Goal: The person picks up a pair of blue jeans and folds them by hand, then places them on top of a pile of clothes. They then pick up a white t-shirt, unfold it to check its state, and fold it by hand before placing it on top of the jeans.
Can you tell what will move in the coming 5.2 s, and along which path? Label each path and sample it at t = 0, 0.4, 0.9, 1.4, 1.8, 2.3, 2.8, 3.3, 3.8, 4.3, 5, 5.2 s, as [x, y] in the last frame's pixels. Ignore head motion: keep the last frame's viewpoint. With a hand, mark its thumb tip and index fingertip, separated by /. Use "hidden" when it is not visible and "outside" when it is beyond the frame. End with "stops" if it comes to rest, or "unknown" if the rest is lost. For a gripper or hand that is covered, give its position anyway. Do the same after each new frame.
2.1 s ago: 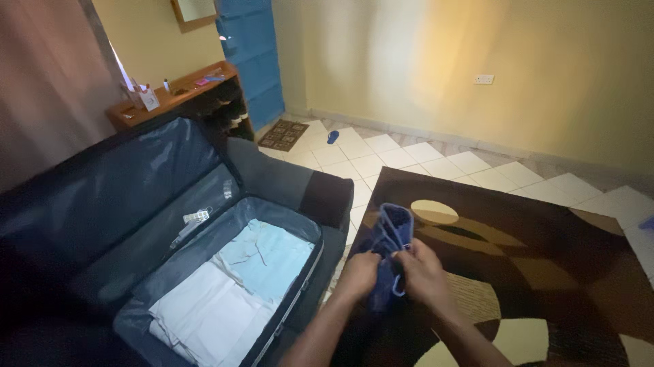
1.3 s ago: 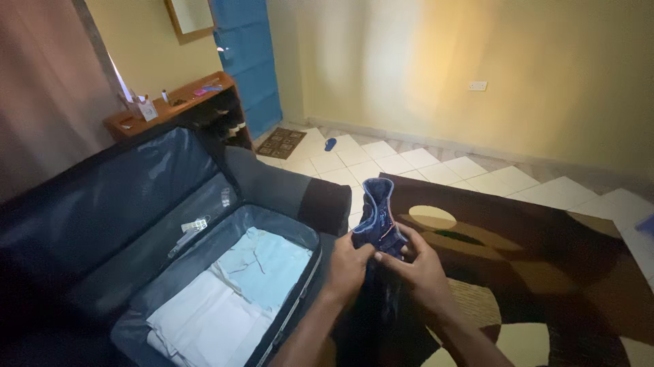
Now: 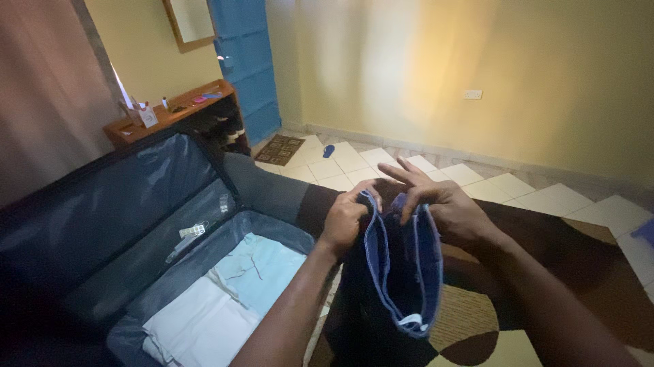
blue jeans: [393, 285] [392, 289] [369, 269] [374, 275] [395, 280] [394, 285] [384, 284] [389, 287] [378, 276] [380, 276] [388, 279] [402, 265]
left hand: [366, 211]/[381, 198] [374, 222]/[383, 222] [340, 204]/[350, 198] [339, 214]/[349, 209] [339, 216]/[351, 219] [349, 214]/[360, 220] [341, 203]/[351, 216] [354, 239]/[361, 240] [372, 224]/[379, 225] [383, 235]/[389, 234] [380, 236]/[385, 229] [390, 262]/[396, 247]
right hand: [410, 212]/[408, 219] [408, 211]/[401, 214] [408, 286]/[404, 252] [428, 269]/[422, 248] [446, 225]/[451, 193] [438, 225]/[436, 205] [425, 248]/[434, 213] [433, 231]/[429, 219] [389, 262]/[387, 252] [379, 314]/[398, 308] [412, 224]/[404, 239] [416, 209]/[406, 233]

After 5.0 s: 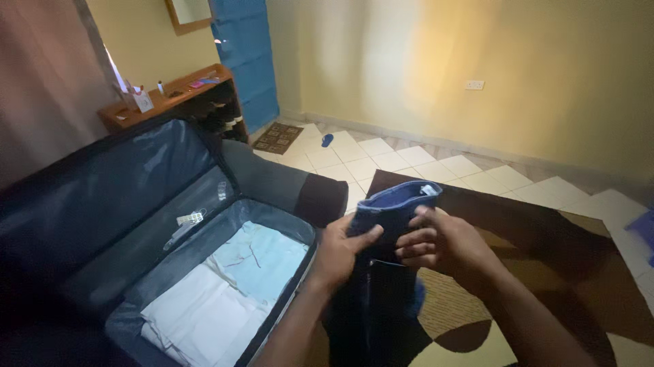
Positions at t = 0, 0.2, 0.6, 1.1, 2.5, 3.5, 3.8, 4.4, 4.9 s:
blue jeans: [386, 270] [400, 256] [401, 256] [389, 254] [394, 252] [406, 257] [389, 263] [361, 303] outside
left hand: [379, 227]/[384, 220] [389, 253]/[395, 238] [407, 289]/[398, 251] [387, 228]/[387, 233] [393, 232]/[387, 225] [386, 207]/[402, 223] [326, 189]/[343, 212] [263, 231]/[284, 248] [265, 316]/[313, 305]
right hand: [411, 215]/[402, 230] [415, 200]/[404, 224] [407, 237]/[399, 234] [400, 231]/[393, 230] [416, 217]/[400, 226] [431, 229]/[419, 219] [476, 216]/[464, 212] [468, 236]/[460, 224] outside/[299, 318]

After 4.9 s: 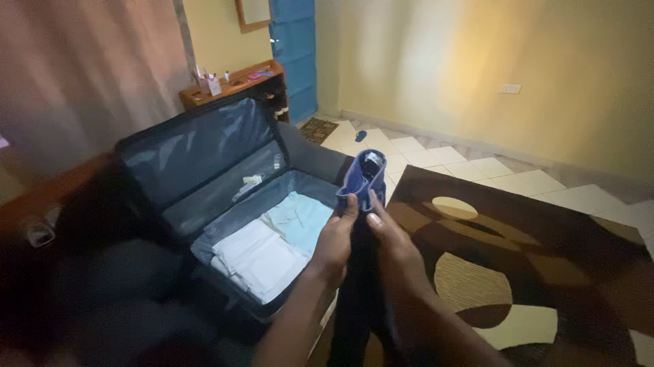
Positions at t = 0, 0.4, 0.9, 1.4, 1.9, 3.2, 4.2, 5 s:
blue jeans: [363, 250] [332, 256] [322, 351] outside outside hidden hidden hidden
left hand: [349, 197]/[374, 203] [333, 240]/[337, 220] [244, 317]/[263, 325] outside unknown
right hand: [378, 217]/[368, 203] [347, 255]/[332, 226] [354, 279]/[337, 244] outside outside unknown

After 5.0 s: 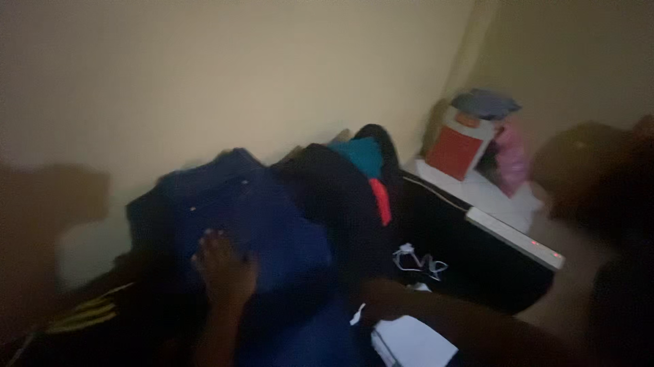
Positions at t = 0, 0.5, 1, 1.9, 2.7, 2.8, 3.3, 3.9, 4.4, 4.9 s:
blue jeans: [255, 260] [200, 247] [200, 247] hidden hidden hidden hidden hidden hidden hidden
left hand: [253, 253]/[218, 233] [327, 324]/[307, 322] outside outside outside outside outside outside outside outside
right hand: [360, 312]/[356, 301] [457, 338]/[445, 327] outside unknown

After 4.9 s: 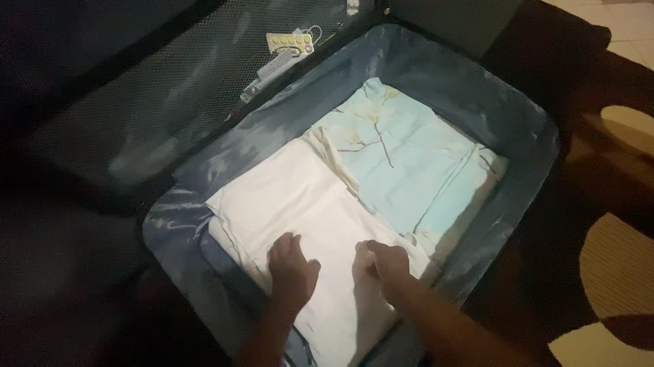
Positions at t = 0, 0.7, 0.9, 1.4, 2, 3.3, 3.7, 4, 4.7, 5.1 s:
white t-shirt: [312, 229] [312, 229] [312, 229] [293, 220] [324, 235] outside outside outside outside outside
left hand: [313, 261]/[298, 237] [310, 254]/[294, 235] [280, 232]/[277, 223] [267, 206]/[268, 193] [316, 272]/[317, 254] unknown
right hand: [363, 246]/[366, 256] [362, 251]/[360, 261] [372, 231]/[373, 232] [322, 226]/[303, 230] [343, 219]/[317, 223] unknown

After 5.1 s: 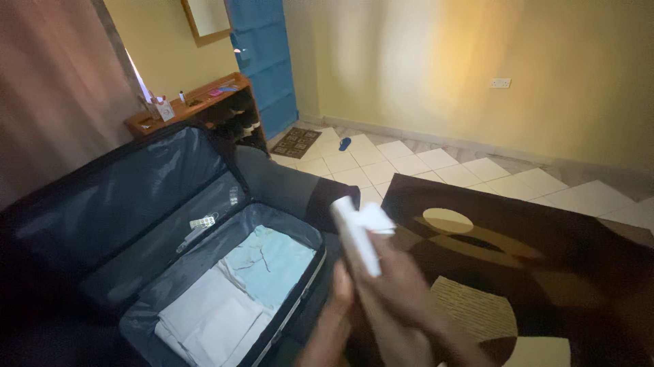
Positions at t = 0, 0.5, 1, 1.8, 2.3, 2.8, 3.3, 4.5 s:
white t-shirt: [365, 255] [340, 273] [326, 263] [315, 275] [338, 273] [332, 282] [330, 277] [351, 284]
left hand: [347, 249]/[364, 245] [329, 271]/[363, 260] [317, 262]/[359, 249] [312, 241]/[349, 228] [319, 252]/[354, 243] [327, 264]/[359, 255] [331, 244]/[361, 235] [344, 243]/[369, 234]
right hand: [355, 272]/[366, 228] [305, 303]/[332, 249] [318, 276]/[319, 244] [316, 295]/[316, 254] [420, 225]/[411, 214] [427, 258]/[422, 228] [404, 243]/[397, 240] [379, 266]/[366, 237]

